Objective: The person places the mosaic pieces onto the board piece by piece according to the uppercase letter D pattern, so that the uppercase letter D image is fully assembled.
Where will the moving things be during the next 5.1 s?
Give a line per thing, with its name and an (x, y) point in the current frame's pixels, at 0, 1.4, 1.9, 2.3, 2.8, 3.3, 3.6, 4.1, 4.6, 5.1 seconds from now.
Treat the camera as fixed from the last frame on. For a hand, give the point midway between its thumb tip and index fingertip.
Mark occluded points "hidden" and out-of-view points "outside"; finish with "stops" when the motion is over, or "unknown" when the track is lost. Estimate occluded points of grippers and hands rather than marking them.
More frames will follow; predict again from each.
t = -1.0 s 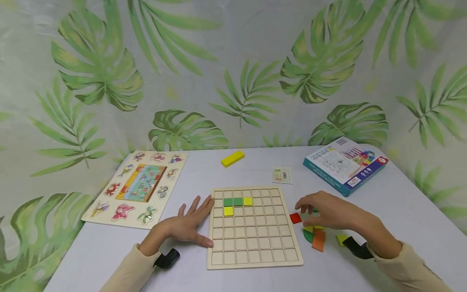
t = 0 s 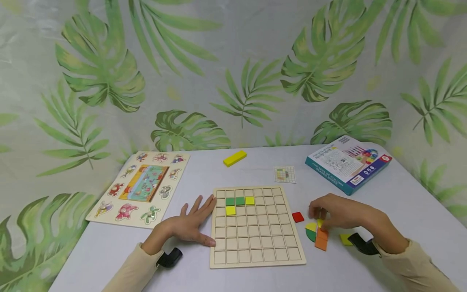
yellow square tile: (321, 224) (323, 225) (322, 225) (311, 221) (295, 213) (272, 211) (261, 211) (238, 211) (233, 218) (231, 220)
right hand: (317, 225) (323, 226) (321, 224) (311, 219) (294, 212) (274, 210) (262, 208) (242, 207) (236, 213) (235, 220)

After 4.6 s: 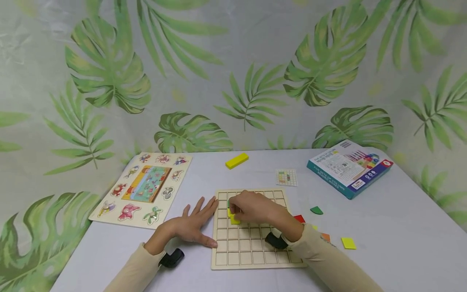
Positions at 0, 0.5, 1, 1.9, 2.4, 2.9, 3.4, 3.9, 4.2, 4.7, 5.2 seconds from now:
yellow square tile: (349, 243) (349, 243) (349, 243) (349, 243) (349, 243) (349, 243) (349, 243) (348, 241) (348, 241) (342, 235) (310, 216)
right hand: (238, 215) (237, 222) (237, 224) (244, 217) (281, 217) (312, 224) (332, 237) (341, 242) (343, 244) (335, 239) (305, 222)

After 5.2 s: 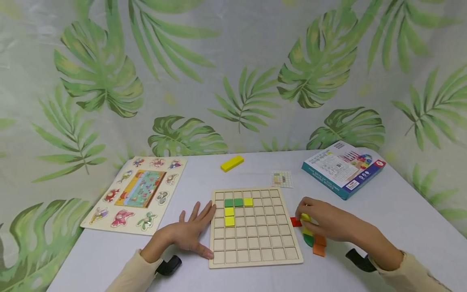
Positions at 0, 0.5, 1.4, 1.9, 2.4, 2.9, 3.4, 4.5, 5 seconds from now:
yellow square tile: (306, 218) (276, 216) (235, 225) (230, 229) stops
right hand: (300, 223) (272, 221) (238, 226) (232, 232) (233, 234) (233, 236) (239, 231) (287, 230) (309, 243)

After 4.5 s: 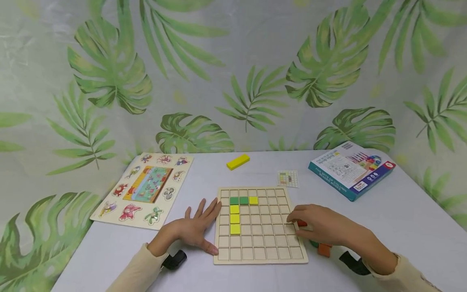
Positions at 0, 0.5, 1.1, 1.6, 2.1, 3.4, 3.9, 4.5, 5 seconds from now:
orange square tile: (326, 240) (326, 240) (326, 240) (326, 240) (328, 240) (286, 223) (260, 219) (238, 229) (235, 235)
right hand: (292, 229) (315, 243) (322, 249) (323, 250) (327, 246) (285, 222) (261, 219) (240, 227) (237, 230)

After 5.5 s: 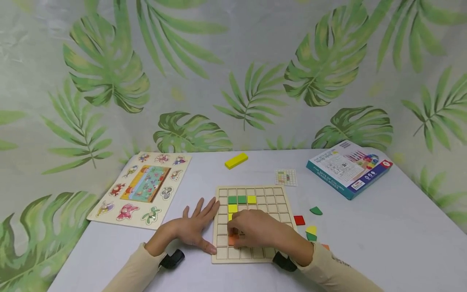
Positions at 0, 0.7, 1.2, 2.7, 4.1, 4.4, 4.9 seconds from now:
orange square tile: hidden hidden hidden (324, 250) (276, 236) (262, 236) (247, 239)
right hand: (235, 241) (238, 239) (264, 237) (324, 256) (276, 238) (263, 237) (250, 240)

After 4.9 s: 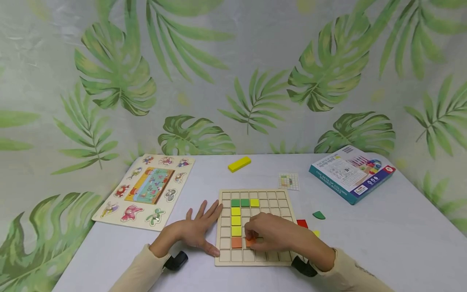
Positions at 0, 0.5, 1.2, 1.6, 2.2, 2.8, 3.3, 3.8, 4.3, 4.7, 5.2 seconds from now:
right hand: (252, 243) (250, 243) (250, 245) (250, 245) (250, 244) (291, 236) (312, 242) (315, 243) (315, 239) (314, 237) (312, 232)

